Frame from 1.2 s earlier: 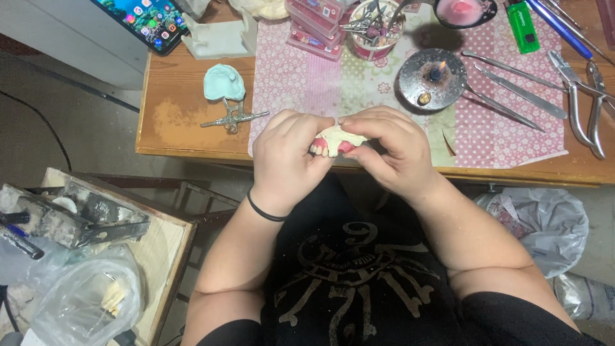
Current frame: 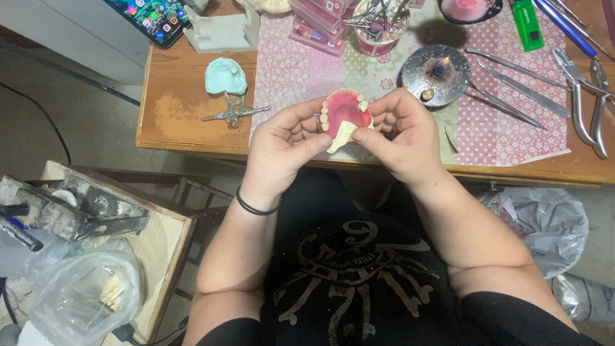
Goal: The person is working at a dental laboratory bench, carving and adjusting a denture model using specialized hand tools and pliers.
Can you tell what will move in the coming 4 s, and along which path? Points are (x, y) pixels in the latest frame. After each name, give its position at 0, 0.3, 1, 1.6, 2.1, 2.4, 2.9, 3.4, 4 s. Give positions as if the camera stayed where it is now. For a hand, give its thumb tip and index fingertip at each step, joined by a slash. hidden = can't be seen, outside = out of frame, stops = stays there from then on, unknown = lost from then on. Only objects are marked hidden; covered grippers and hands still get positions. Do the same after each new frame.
pink wax denture with teeth: (344, 109) (343, 111) (351, 146) (359, 155) (367, 154) (330, 122) (358, 128) (358, 126) (320, 94)
cream plaster dental cast: (343, 129) (343, 128) (353, 124) (360, 128) (365, 130) (346, 118) (358, 138) (359, 135) (376, 112)
left hand: (338, 139)/(330, 100) (340, 142)/(330, 102) (326, 134)/(342, 120) (333, 141)/(351, 133) (342, 147)/(358, 133) (327, 133)/(319, 99) (353, 126)/(356, 104) (350, 128)/(351, 103) (311, 91)/(301, 68)
right hand: (354, 133)/(368, 108) (352, 132)/(368, 106) (356, 126)/(375, 111) (355, 127)/(376, 114) (346, 135)/(372, 114) (349, 144)/(361, 115) (382, 95)/(337, 106) (373, 89)/(336, 120) (427, 76)/(351, 88)

